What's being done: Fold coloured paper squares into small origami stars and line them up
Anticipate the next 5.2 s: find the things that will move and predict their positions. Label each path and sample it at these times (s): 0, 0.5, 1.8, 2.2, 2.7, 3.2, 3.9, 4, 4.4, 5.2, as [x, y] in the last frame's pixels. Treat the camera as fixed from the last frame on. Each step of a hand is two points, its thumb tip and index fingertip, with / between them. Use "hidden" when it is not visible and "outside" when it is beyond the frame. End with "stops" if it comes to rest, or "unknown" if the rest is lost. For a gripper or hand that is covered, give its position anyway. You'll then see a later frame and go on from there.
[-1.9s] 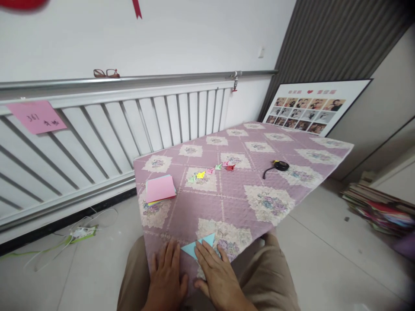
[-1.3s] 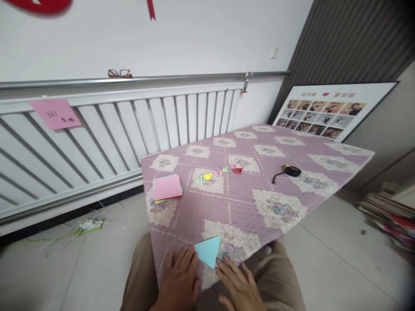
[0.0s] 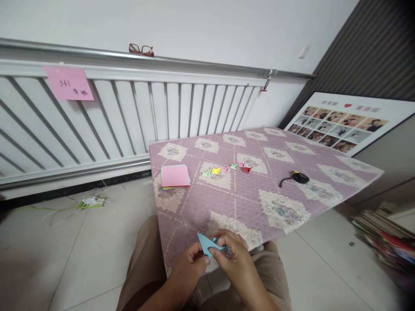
light blue origami paper: [207, 244] [203, 248] [214, 276] [214, 278] [207, 283] [209, 280] [214, 287] [215, 289] [218, 287] [214, 262]
left hand: [211, 259]/[215, 250] [202, 253]/[202, 251] [210, 269]/[208, 266] [205, 269]/[208, 260] [203, 271]/[208, 256] [211, 271]/[212, 259] [206, 275]/[229, 277] [209, 276]/[227, 285] [209, 286]/[224, 298] [200, 259]/[197, 261]
right hand: [213, 247]/[218, 251] [211, 264]/[206, 270] [217, 272]/[218, 266] [218, 271]/[220, 280] [223, 298]/[208, 293] [211, 288]/[211, 292] [215, 294]/[218, 298] [215, 296]/[218, 301] [221, 298]/[223, 303] [222, 259]/[233, 277]

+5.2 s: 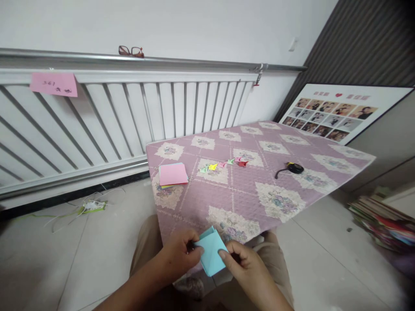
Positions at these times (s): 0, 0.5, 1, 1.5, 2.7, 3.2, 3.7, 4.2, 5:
light blue origami paper: [211, 251] [215, 241] [215, 242] [216, 249] [221, 253] [227, 244] [227, 246] [223, 248] [220, 258]
left hand: [198, 250]/[195, 252] [214, 252]/[215, 245] [215, 255]/[216, 255] [217, 263]/[219, 257] [211, 268]/[212, 268] [214, 262]/[211, 264] [214, 261]/[211, 266] [214, 263]/[208, 270] [215, 271]/[207, 278]
right hand: [219, 248]/[230, 264] [222, 243]/[228, 258] [223, 247]/[228, 260] [219, 264]/[216, 266] [217, 264]/[217, 273] [221, 250]/[221, 260] [219, 253]/[220, 259] [218, 256]/[220, 265] [228, 249]/[229, 260]

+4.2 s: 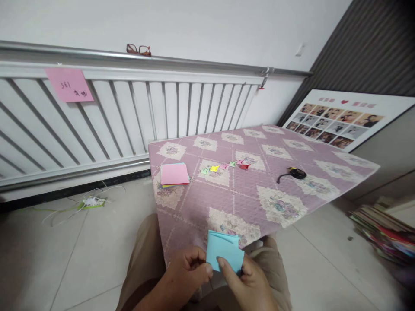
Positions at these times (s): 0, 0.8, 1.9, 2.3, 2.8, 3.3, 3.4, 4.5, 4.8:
light blue origami paper: [224, 251] [221, 261] [205, 233] [204, 234] [203, 239] [205, 248] [207, 251] [214, 265] [214, 266]
left hand: [215, 266]/[208, 272] [215, 273]/[206, 281] [207, 249]/[202, 259] [207, 252]/[204, 261] [211, 258]/[204, 271] [206, 254]/[205, 251] [205, 252]/[202, 239] [212, 251]/[209, 254] [212, 254]/[212, 257]
right hand: [219, 258]/[220, 268] [229, 252]/[229, 264] [216, 247]/[212, 245] [211, 248]/[210, 258] [215, 247]/[214, 260] [219, 244]/[220, 257] [220, 245]/[222, 257] [221, 253]/[220, 262] [221, 250]/[224, 261]

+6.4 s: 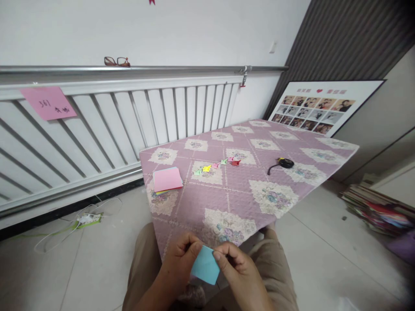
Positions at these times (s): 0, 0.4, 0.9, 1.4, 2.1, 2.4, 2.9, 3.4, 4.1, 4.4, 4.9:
light blue origami paper: [206, 264] [203, 269] [205, 243] [202, 238] [203, 231] [203, 231] [202, 229] [199, 232] [202, 230] stops
left hand: [201, 243]/[198, 253] [204, 242]/[199, 250] [207, 243]/[208, 244] [199, 235]/[200, 239] [199, 230]/[199, 216] [203, 242]/[204, 240] [202, 274]/[205, 241] [203, 276]/[200, 237] [199, 281]/[199, 238] [186, 282]/[199, 243] [185, 282]/[199, 246]
right hand: [214, 250]/[216, 263] [210, 255]/[217, 267] [216, 245]/[217, 256] [203, 248]/[210, 261] [209, 224]/[206, 220] [208, 225]/[206, 221] [194, 255]/[191, 229] [200, 256]/[196, 225] [203, 271]/[198, 239] [203, 274]/[198, 244] [215, 257]/[212, 239]

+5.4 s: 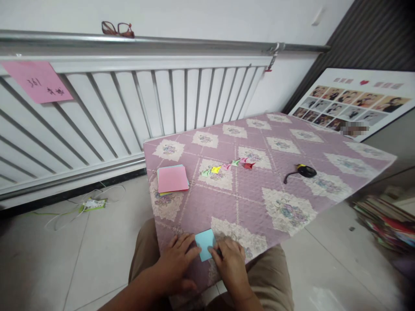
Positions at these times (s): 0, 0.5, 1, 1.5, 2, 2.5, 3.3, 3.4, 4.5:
left hand: [191, 285]/[202, 249] [197, 242]/[197, 240] [199, 246]/[200, 242] [200, 248]/[200, 240] [201, 248]/[202, 237] [201, 248]/[202, 235] [200, 248]/[202, 240] [201, 248]/[202, 241] [196, 247]/[199, 250]
right hand: [212, 246]/[214, 250] [215, 247]/[213, 233] [215, 247]/[212, 236] [214, 248]/[211, 235] [213, 245]/[210, 235] [212, 244]/[209, 235] [215, 247]/[212, 245] [215, 246]/[213, 246] [217, 250]/[216, 254]

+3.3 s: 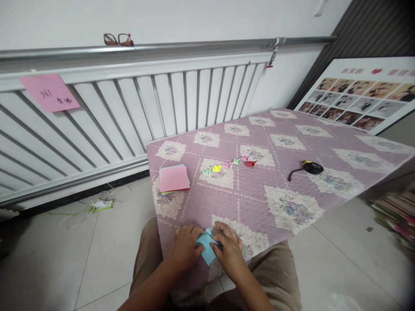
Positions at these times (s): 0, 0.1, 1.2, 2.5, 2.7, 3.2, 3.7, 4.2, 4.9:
left hand: [200, 245]/[203, 237] [201, 245]/[202, 238] [197, 244]/[199, 247] [197, 247]/[198, 249] [197, 248]/[198, 249] [199, 253]/[200, 249] [203, 255]/[208, 246] [194, 252]/[202, 244] [209, 265]/[208, 249]
right hand: [215, 244]/[212, 243] [215, 243]/[213, 243] [217, 247]/[216, 251] [216, 251]/[212, 249] [217, 251]/[212, 249] [219, 253]/[213, 249] [224, 256]/[216, 245] [215, 260]/[206, 249] [213, 262]/[207, 250]

